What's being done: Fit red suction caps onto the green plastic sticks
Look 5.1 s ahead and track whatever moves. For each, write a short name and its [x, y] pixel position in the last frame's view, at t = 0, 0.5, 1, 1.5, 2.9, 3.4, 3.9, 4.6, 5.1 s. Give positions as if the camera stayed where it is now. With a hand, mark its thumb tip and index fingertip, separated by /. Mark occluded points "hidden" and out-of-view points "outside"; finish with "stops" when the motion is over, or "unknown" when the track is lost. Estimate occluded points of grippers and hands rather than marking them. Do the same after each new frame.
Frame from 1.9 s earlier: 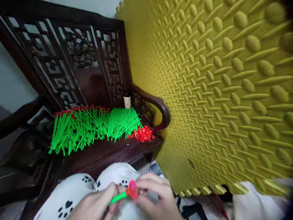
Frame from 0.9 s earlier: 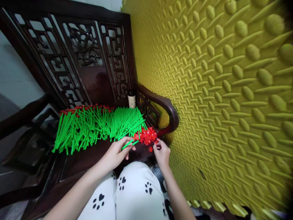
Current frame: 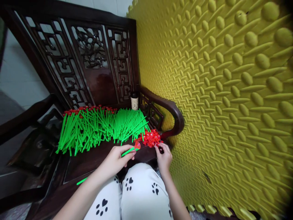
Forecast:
bunch of green sticks with red caps: [124, 154] [123, 156] [120, 164] [120, 168] [118, 174] [115, 166] [116, 187] [122, 163] [123, 165]
red suction cap: [157, 145] [159, 149] [149, 162] [145, 165] [141, 169] [127, 157] [129, 193] [136, 160] [138, 164]
green plastic stick: hidden hidden hidden hidden hidden hidden [138, 206] [117, 158] [122, 160]
red suction cap: hidden hidden hidden hidden hidden hidden hidden [161, 142] [157, 150]
left hand: [137, 151]/[134, 160] [137, 155]/[132, 164] [135, 162]/[136, 172] [135, 167]/[136, 178] [134, 171]/[137, 174] [123, 159]/[120, 166] [129, 181]/[137, 180] [126, 161]/[140, 155] [132, 163]/[142, 160]
right hand: [157, 146]/[157, 145] [158, 149]/[160, 144] [147, 162]/[147, 159] [145, 166]/[147, 163] [140, 170]/[144, 163] unknown

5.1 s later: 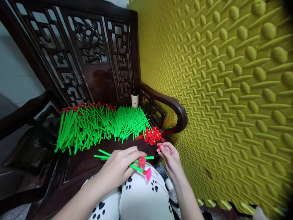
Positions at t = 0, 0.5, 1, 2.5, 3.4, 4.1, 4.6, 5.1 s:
bunch of green sticks with red caps: [127, 164] [129, 172] [129, 175] [133, 180] stops
red suction cap: [142, 162] [144, 174] [147, 180] [149, 187] [150, 186] [151, 187] stops
green plastic stick: [126, 158] [131, 164] [127, 169] [132, 175] [129, 172] [129, 172] [125, 173] [124, 174]
red suction cap: [159, 147] [160, 167] [161, 167] hidden [162, 175] [160, 177] [158, 177] [158, 174]
left hand: [136, 162]/[146, 158] [142, 168]/[148, 165] [145, 171]/[145, 173] [141, 181]/[145, 182] [139, 185]/[147, 180] [137, 186]/[142, 183] [141, 187]/[142, 184] [141, 192]/[142, 183]
right hand: [161, 146]/[161, 145] [160, 166]/[161, 165] [160, 166]/[154, 159] [162, 178]/[159, 191] [162, 175]/[160, 171] [161, 175]/[159, 175] [159, 173]/[158, 174] [157, 174]/[157, 171]

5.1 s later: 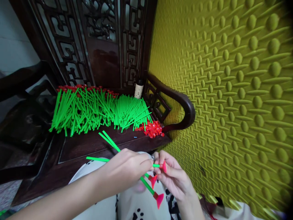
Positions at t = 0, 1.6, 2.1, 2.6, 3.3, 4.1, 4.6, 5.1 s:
bunch of green sticks with red caps: [134, 170] [126, 158] [123, 157] [112, 149] [112, 147] [109, 145] [120, 146] [121, 147]
red suction cap: [163, 167] [151, 155] [149, 151] hidden hidden hidden hidden hidden
green plastic stick: hidden hidden hidden hidden [112, 151] [106, 149] [122, 146] [122, 147]
red suction cap: hidden hidden hidden hidden hidden [153, 130] [150, 143] [153, 144]
left hand: [141, 181]/[144, 174] [132, 161]/[146, 156] [130, 159]/[144, 153] [127, 141]/[132, 137] [126, 146]/[140, 135] [128, 142]/[133, 140] [134, 145]/[131, 155] [133, 146]/[131, 157]

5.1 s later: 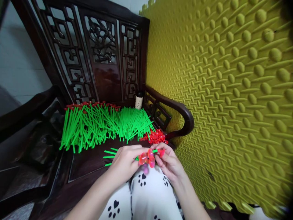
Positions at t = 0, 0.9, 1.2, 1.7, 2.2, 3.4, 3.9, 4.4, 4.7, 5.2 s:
bunch of green sticks with red caps: [133, 158] [131, 163] [132, 163] [131, 164] [133, 167] [130, 160] [123, 148] [112, 152] [125, 125] [130, 144]
green plastic stick: [134, 158] [129, 165] [129, 166] [129, 165] [129, 169] hidden hidden hidden hidden hidden
red suction cap: [161, 152] [161, 156] [162, 155] [161, 156] [163, 158] [155, 152] hidden hidden hidden hidden
green plastic stick: hidden hidden hidden hidden hidden hidden hidden hidden [139, 107] [128, 145]
left hand: [143, 156]/[143, 166] [143, 162]/[152, 162] [144, 161]/[153, 160] [145, 163]/[153, 160] [145, 165]/[155, 161] [136, 162]/[145, 158] [130, 143]/[126, 151] [129, 137]/[130, 133] [135, 119]/[136, 110] [138, 145]/[152, 139]
right hand: [160, 153]/[157, 149] [164, 159]/[161, 148] [164, 157]/[162, 147] [163, 158]/[159, 148] [164, 160]/[163, 151] unknown

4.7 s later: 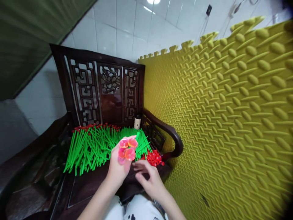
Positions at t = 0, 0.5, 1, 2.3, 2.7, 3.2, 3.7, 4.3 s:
bunch of green sticks with red caps: [126, 152] [129, 166] [128, 170] [135, 172] [136, 179] [135, 181] [134, 181] [132, 181]
green plastic stick: [136, 137] [127, 167] [127, 169] [135, 171] [134, 182] [131, 181] [129, 182] [127, 185]
red suction cap: hidden [156, 157] [152, 163] [156, 175] [157, 178] [158, 179] [155, 178] [152, 181]
left hand: [133, 146]/[134, 139] [136, 167]/[147, 161] [135, 171]/[146, 167] [147, 174]/[146, 179] [151, 184]/[154, 178] [148, 185]/[154, 178] [149, 183]/[153, 177] [147, 185]/[149, 183]
right hand: [139, 169]/[137, 165] [154, 156]/[155, 157] [155, 164]/[154, 160] [156, 174]/[156, 174] [157, 176]/[155, 171] [157, 177]/[158, 176] [154, 177]/[156, 175] [153, 178]/[151, 173]

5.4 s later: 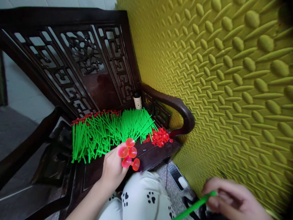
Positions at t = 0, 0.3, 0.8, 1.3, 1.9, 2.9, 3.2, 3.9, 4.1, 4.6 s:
bunch of green sticks with red caps: [125, 155] [125, 162] [128, 164] [129, 160] [129, 159] [130, 161] [130, 165] stops
green plastic stick: [193, 208] [170, 152] [127, 153] [131, 150] [132, 152] [133, 154] [134, 156] [130, 157] stops
red suction cap: hidden hidden hidden [155, 138] [154, 152] [156, 156] [158, 160] [156, 160] [156, 160] [152, 157]
left hand: [127, 154]/[131, 152] [128, 156]/[131, 150] [138, 163]/[151, 155] [134, 160]/[141, 163] [136, 158]/[138, 163] [138, 160]/[141, 165] [140, 164]/[145, 169] [137, 164]/[147, 158] [137, 165]/[147, 159] [137, 163]/[143, 164]
right hand: [206, 201]/[203, 200] [191, 167]/[190, 161] [152, 158]/[151, 155] [157, 138]/[156, 135] [154, 154]/[153, 149] [157, 155]/[156, 151] [160, 157]/[161, 153] [156, 157]/[161, 156] [155, 156]/[160, 156] [152, 155]/[157, 151]

